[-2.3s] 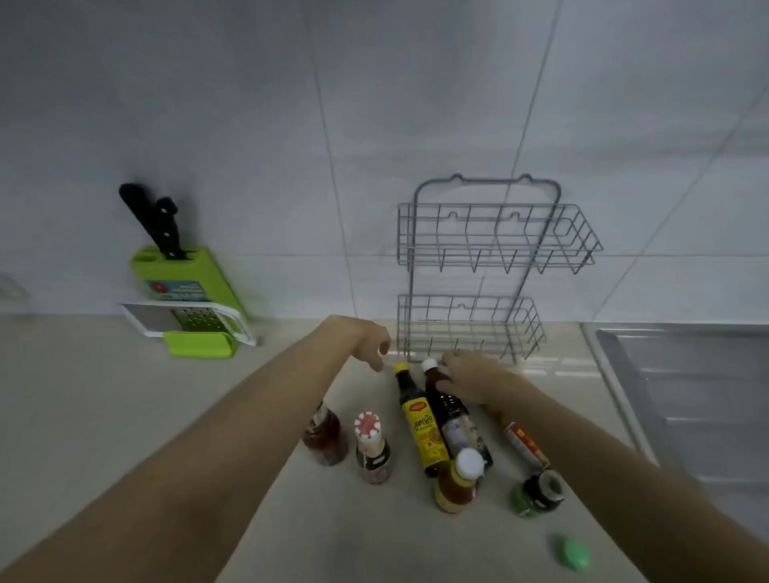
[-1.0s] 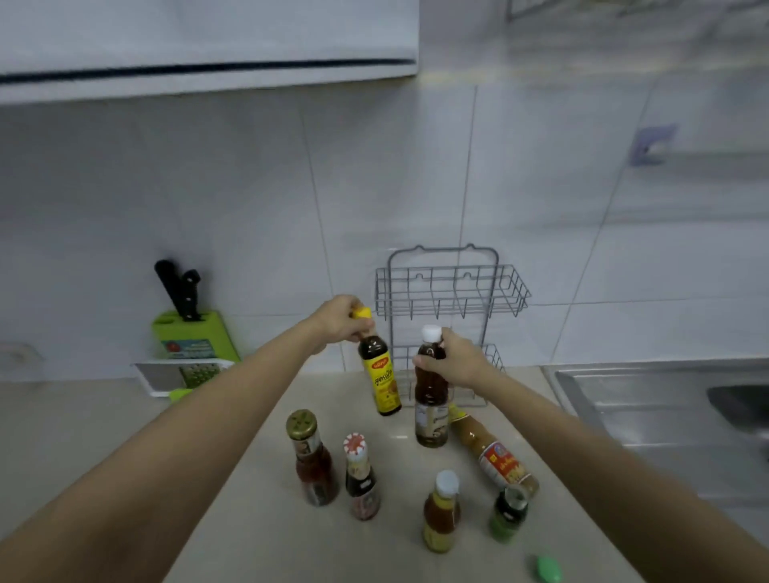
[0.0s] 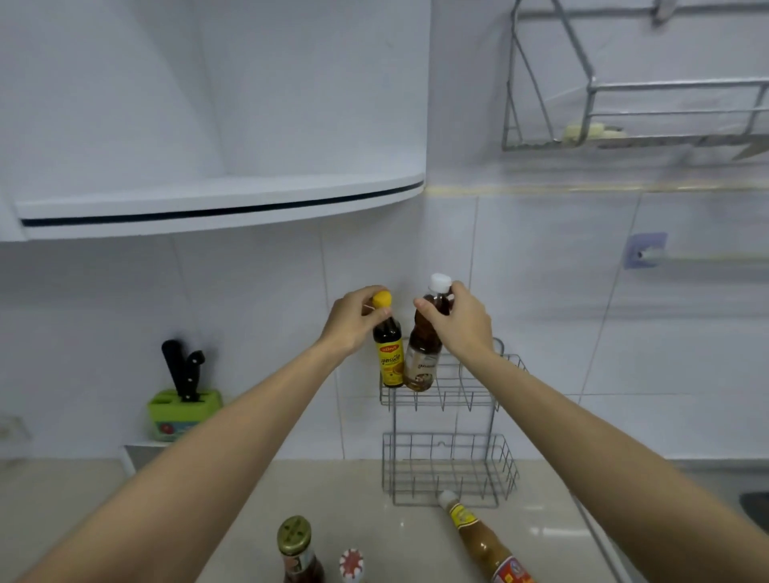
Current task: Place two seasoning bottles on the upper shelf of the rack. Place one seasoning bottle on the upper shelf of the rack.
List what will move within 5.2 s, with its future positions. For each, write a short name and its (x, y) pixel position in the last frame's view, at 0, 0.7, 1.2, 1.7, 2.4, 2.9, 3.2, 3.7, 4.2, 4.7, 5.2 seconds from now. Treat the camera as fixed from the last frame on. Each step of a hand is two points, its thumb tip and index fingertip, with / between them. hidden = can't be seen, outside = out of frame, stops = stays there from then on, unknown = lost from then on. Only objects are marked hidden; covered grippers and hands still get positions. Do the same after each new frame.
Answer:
yellow-capped Maggi sauce bottle: (389, 345) (393, 364) stops
white-capped dark fish sauce bottle: (427, 337) (423, 360) stops
tall tan soybean paste bottle: (485, 548) (485, 548) (485, 548) (485, 548) (499, 573) (482, 507) (495, 401) (475, 334) (458, 350) stops
left hand: (390, 310)/(387, 291) (399, 330)/(395, 325) (395, 364)/(385, 339) (410, 402)/(413, 382) (410, 402)/(413, 383) (411, 403)/(410, 383) (397, 408)/(407, 392) (386, 410)/(400, 389) (388, 412)/(395, 384) (394, 411)/(396, 392) (296, 473)/(306, 458)
right hand: (416, 299)/(439, 299) (415, 343)/(425, 336) (423, 339)/(435, 333) (498, 536)/(508, 526) (462, 554)/(471, 532) (463, 484)/(464, 454) (497, 359)/(499, 343) (476, 312)/(486, 300) (448, 333)/(454, 323) (447, 337)/(450, 336) (357, 468)/(370, 465)

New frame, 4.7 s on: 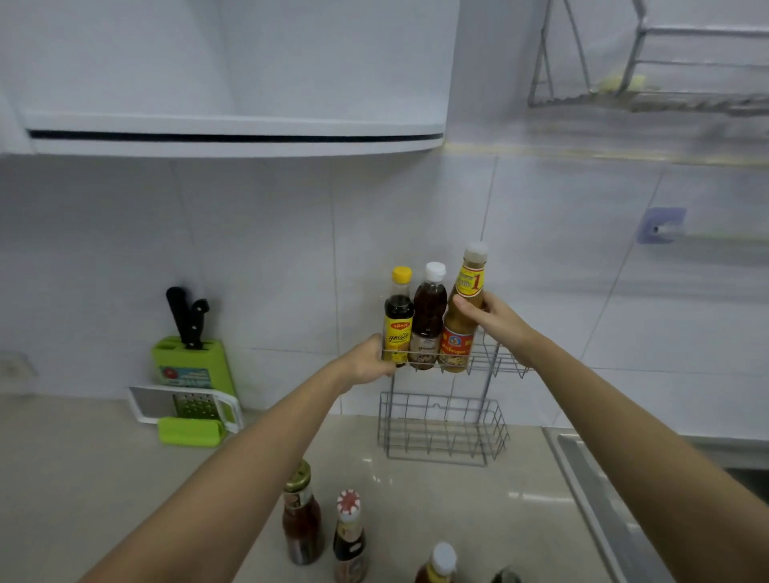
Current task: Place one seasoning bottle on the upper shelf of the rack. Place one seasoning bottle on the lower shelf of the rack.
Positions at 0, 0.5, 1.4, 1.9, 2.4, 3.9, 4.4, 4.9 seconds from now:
gold-capped red sauce bottle: (302, 518) (302, 518) (279, 498) (257, 453) (258, 461) (330, 430) (433, 422) (421, 404)
left hand: (395, 368)/(397, 350) (296, 419)/(306, 406) (299, 469)/(296, 459) (291, 397)/(299, 397) (299, 389)/(308, 390) (380, 392)/(381, 372) (351, 424)/(353, 429) (358, 430)/(363, 428)
right hand: (454, 298)/(455, 299) (358, 415)/(370, 414) (276, 455)/(288, 424) (287, 370)/(300, 358) (276, 376)/(341, 375) (360, 353)/(378, 351) (474, 393)/(482, 406) (447, 391)/(455, 395)

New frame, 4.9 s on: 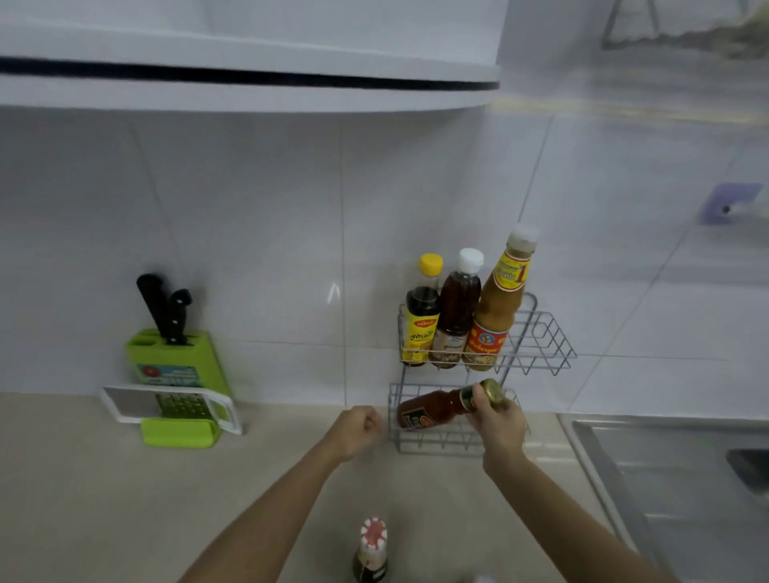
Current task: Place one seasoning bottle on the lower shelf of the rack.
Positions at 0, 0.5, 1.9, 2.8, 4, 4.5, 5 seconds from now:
gold-capped red sauce bottle: (445, 405) (410, 402) stops
dark sauce bottle with red-and-white cap: (371, 555) (371, 555) (376, 561) (396, 484) (383, 447) (385, 455) (439, 440)
left hand: (372, 430)/(376, 426) (401, 434)/(405, 412) (398, 572)/(394, 522) (438, 486)/(425, 425) (420, 424)/(409, 395) (418, 433)/(414, 401) (431, 443)/(430, 425)
right hand: (472, 390)/(479, 392) (407, 377)/(420, 377) (363, 525)/(370, 494) (393, 396)/(415, 387) (397, 361)/(372, 334) (380, 374)/(415, 392) (469, 373)/(470, 375)

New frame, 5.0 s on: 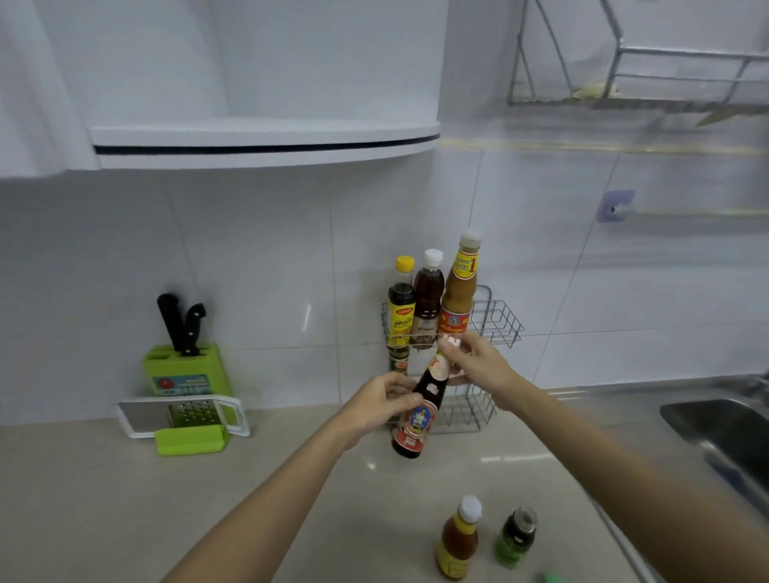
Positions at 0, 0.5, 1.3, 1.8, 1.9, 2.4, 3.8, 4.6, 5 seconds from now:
dark sauce bottle with red-and-white cap: (424, 402) (465, 394) (424, 391) stops
yellow-labeled chili sauce bottle: (459, 540) (459, 540) (459, 540) (459, 540) (459, 540) (459, 540) (491, 368) (481, 380) (481, 395)
left hand: (418, 399)/(416, 389) (384, 429)/(381, 423) (391, 417)/(391, 400) (392, 417)/(389, 404) (391, 418)/(389, 406) (390, 452)/(386, 434) (518, 348)/(511, 333) (505, 351)/(504, 339) (487, 359)/(490, 348)
right hand: (442, 341)/(443, 346) (505, 370)/(506, 382) (427, 367)/(428, 361) (419, 369)/(423, 362) (420, 371)/(425, 364) (445, 388)/(447, 376) (488, 289)/(488, 294) (470, 296)/(486, 309) (471, 302)/(473, 314)

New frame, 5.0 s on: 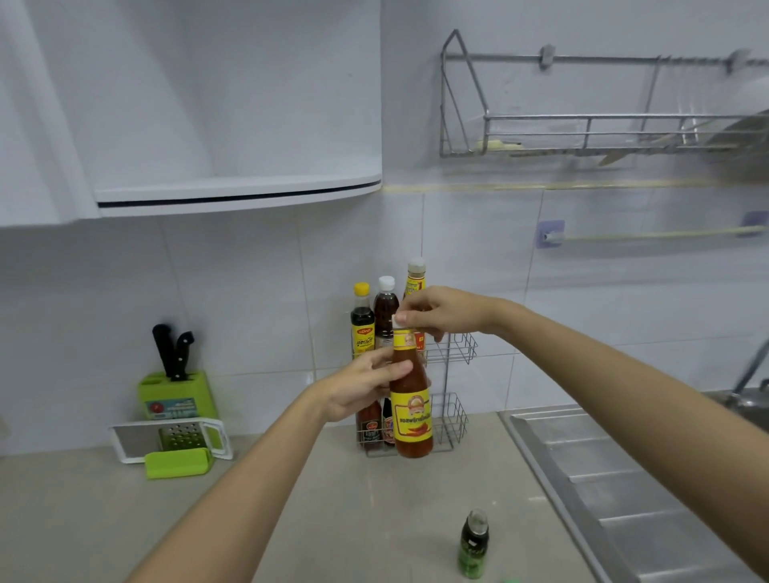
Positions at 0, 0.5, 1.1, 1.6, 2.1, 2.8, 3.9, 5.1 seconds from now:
yellow-labeled chili sauce bottle: (410, 392) (401, 383) (408, 396) (445, 398) (420, 367) (394, 358) (431, 392) (431, 392)
small dark bottle with green label: (473, 546) (473, 546) (473, 546) (473, 546) (473, 546) (473, 546) (471, 540) (461, 514)
green bottle cap: (511, 581) hidden hidden hidden hidden hidden hidden (480, 461)
left hand: (412, 359)/(421, 353) (401, 351)/(413, 348) (419, 370)/(427, 374) (354, 439)/(357, 443) (364, 432)/(357, 423) (368, 438)/(364, 417) (486, 569)/(475, 527) (480, 530)/(467, 505)
right hand: (394, 312)/(401, 323) (394, 312)/(397, 323) (411, 337)/(416, 348) (478, 386)/(485, 403) (452, 382)/(458, 385) (412, 385)/(414, 389) (487, 576)/(512, 557) (473, 473)/(469, 456)

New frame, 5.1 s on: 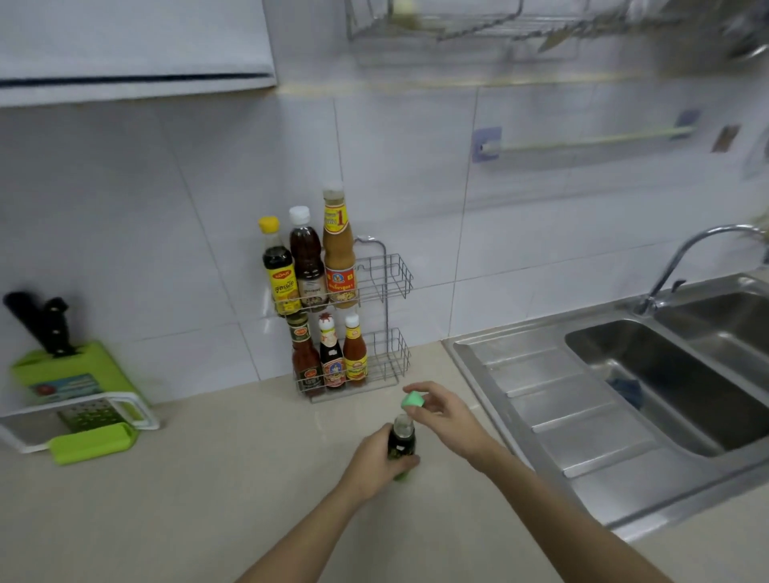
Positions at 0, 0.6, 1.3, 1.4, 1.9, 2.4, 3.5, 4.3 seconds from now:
small dark bottle with green label: (401, 447) (382, 383) (369, 354) (365, 353) (360, 345) (361, 350) (361, 345) (388, 340)
green bottle cap: (413, 399) (381, 345) (366, 303) (362, 303) (358, 296) (356, 300) (354, 300) (401, 319)
left hand: (419, 460)/(407, 437) (403, 387)/(392, 369) (389, 342)/(382, 335) (385, 340)/(379, 332) (382, 331)/(375, 323) (381, 335)/(376, 325) (384, 334)/(368, 334) (304, 381)/(288, 377)
right hand: (409, 409)/(405, 392) (371, 362)/(385, 340) (360, 306)/(365, 297) (359, 303)/(360, 296) (350, 301)/(360, 280) (345, 296)/(351, 286) (342, 303)/(355, 324) (392, 320)/(397, 327)

